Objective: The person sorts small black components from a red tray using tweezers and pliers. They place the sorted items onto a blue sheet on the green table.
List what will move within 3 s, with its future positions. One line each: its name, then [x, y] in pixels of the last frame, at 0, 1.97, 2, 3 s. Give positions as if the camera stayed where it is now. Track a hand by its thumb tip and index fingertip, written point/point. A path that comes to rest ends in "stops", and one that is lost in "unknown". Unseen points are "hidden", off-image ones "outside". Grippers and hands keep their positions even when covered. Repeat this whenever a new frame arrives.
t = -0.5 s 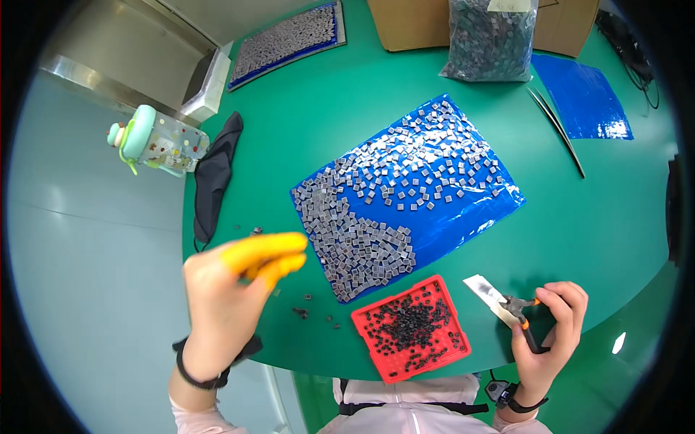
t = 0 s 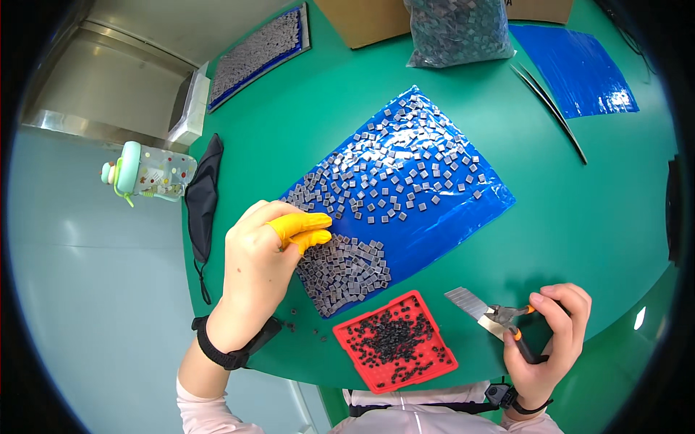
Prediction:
pliers with black and orange handles: [510, 320] [504, 343] [491, 352] [431, 377]
left hand: [312, 239]/[318, 217] [318, 363]/[308, 356] [334, 368]/[323, 358] [376, 378]/[370, 358]
right hand: [513, 336]/[537, 302] [498, 355]/[518, 326] [489, 362]/[511, 333] [442, 381]/[447, 357]

